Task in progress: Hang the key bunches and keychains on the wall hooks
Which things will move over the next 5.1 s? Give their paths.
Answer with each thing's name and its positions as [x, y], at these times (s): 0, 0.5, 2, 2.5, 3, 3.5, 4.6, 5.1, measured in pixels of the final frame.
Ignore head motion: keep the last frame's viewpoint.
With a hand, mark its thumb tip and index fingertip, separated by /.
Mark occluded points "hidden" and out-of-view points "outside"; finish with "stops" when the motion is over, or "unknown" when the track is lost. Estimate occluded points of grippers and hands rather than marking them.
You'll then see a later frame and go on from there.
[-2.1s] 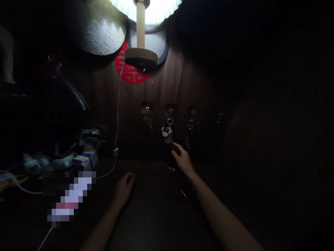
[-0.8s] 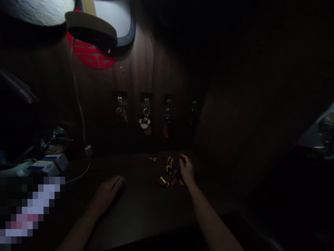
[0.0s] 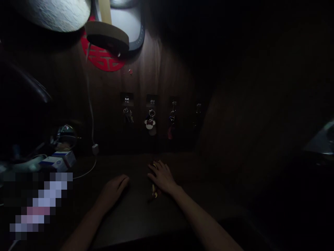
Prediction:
multicolored braided cord keychain: hidden [131, 171] [142, 176] [138, 168] [141, 169] [137, 172] [133, 166] [137, 164]
keys on a red loop: [154, 190] [137, 205] [136, 197] stops
key bunch with yellow cord: [157, 165] hidden [167, 180] stops
brown strap keychain: [156, 195] [138, 214] [148, 200] stops
left hand: [129, 180]/[130, 184] [122, 176]/[126, 171] [126, 162]/[126, 163] [139, 168]/[138, 170] [138, 170]/[139, 165] [134, 168]/[137, 161] [135, 165]/[135, 164] [130, 162]/[132, 160]
right hand: [148, 175]/[148, 165] [128, 191]/[123, 180] [150, 166]/[149, 170] [140, 172]/[137, 173] [142, 167]/[142, 171] [146, 163]/[145, 165] [139, 175]/[133, 171] [147, 162]/[146, 162]

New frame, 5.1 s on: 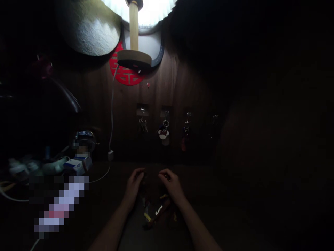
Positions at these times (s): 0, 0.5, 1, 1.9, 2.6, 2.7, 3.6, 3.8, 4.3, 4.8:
multicolored braided cord keychain: [151, 176] [148, 175] [159, 172] [219, 130] [215, 137] [215, 137] [214, 130] stops
left hand: [144, 173]/[144, 171] [148, 179]/[150, 176] [148, 178]/[148, 176] [153, 185]/[154, 185] [154, 184]/[154, 185] [153, 184]/[154, 184] [150, 181]/[150, 182] [146, 180]/[147, 179] [130, 174]/[132, 169] [128, 175]/[131, 173]
right hand: [160, 174]/[159, 175] [147, 177]/[144, 173] [165, 172]/[166, 174] [224, 123]/[223, 125] [217, 138]/[217, 141] [213, 142]/[214, 145] [184, 182]/[181, 179] [186, 187]/[180, 184] [183, 188]/[175, 182] [145, 191]/[137, 186]

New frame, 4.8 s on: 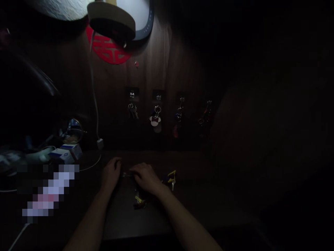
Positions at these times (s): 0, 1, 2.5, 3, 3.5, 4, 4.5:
small red cord keychain: [127, 174] [135, 169] [134, 166] [134, 165] [162, 138] [211, 111] [208, 113]
left hand: [119, 162]/[123, 160] [131, 172]/[136, 169] [130, 165]/[133, 164] [128, 163]/[130, 160] [129, 164]/[131, 161] [131, 165]/[132, 162] [132, 166]/[134, 164]
right hand: [136, 176]/[127, 171] [140, 171]/[137, 168] [137, 168]/[135, 168] [138, 165]/[136, 167] [166, 142]/[164, 144] [213, 114]/[209, 117] [207, 118]/[204, 119]

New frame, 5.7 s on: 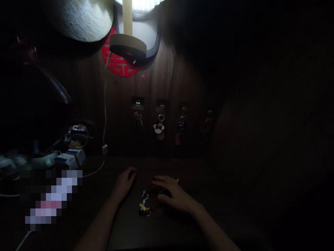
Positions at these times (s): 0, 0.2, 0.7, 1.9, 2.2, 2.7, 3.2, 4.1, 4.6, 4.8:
keys on a red loop: [144, 202] [144, 202] [139, 188] [138, 182] [140, 177] [141, 176] [139, 178] [147, 172] [142, 174] [141, 173]
key bunch with yellow cord: [176, 182] [176, 182] [165, 175] hidden hidden [168, 177] stops
brown strap keychain: [156, 207] [153, 204] [146, 195] [152, 184] [147, 187] stops
left hand: [135, 174]/[137, 172] [135, 173]/[137, 172] [134, 173]/[136, 171] [138, 178]/[139, 177] [134, 171]/[135, 171] [133, 167]/[133, 167] [135, 165]/[135, 165] [146, 175]/[149, 172] [139, 169]/[140, 171] [136, 168]/[138, 169]
right hand: [158, 198]/[152, 183] [154, 207]/[147, 188] [142, 189]/[139, 176] [164, 166]/[160, 164] [168, 163]/[164, 162] [146, 174]/[141, 170] [145, 173]/[143, 173] [149, 170]/[148, 171] [145, 174]/[143, 174] [146, 173]/[144, 174]

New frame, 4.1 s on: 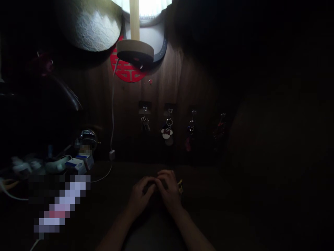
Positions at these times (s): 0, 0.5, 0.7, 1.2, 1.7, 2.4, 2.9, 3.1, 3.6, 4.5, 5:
keys on a red loop: [155, 181] [150, 183] [148, 183] [154, 173] [147, 173] [142, 178] [147, 182] [147, 182] [151, 184] [145, 183] [144, 182]
left hand: [154, 185]/[157, 182] [146, 178]/[148, 180] [143, 176]/[145, 178] [147, 179]/[150, 174] [147, 180]/[146, 172] [131, 170]/[132, 167] [142, 180]/[147, 176] [142, 181]/[147, 176] [146, 179]/[149, 177] [141, 175]/[141, 175] [140, 175]/[140, 175]
right hand: [158, 179]/[156, 180] [153, 183]/[151, 183] [153, 182]/[152, 183] [157, 167]/[157, 170] [148, 172]/[146, 174] [155, 174]/[151, 172] [154, 182]/[149, 179] [153, 182]/[148, 178] [151, 178]/[150, 176] [146, 178]/[144, 178] [145, 179]/[144, 185]

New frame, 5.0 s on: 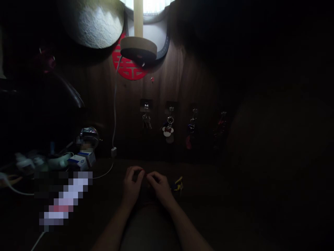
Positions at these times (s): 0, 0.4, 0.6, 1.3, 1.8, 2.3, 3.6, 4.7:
keys on a red loop: [146, 178] [168, 164] [181, 157] [224, 150] [231, 130] [224, 131] [219, 132] [219, 132]
left hand: [142, 171]/[142, 171] [138, 169]/[139, 168] [140, 171]/[141, 171] [142, 172]/[143, 173] [143, 172]/[144, 173] [144, 172]/[144, 173] [142, 174]/[145, 175] [135, 168]/[137, 166]
right hand: [147, 175]/[146, 181] [169, 162]/[166, 168] [183, 156]/[180, 159] [225, 144]/[222, 147] [232, 122]/[231, 124] [224, 126]/[226, 124] [185, 169]/[185, 166] [181, 177]/[179, 177]

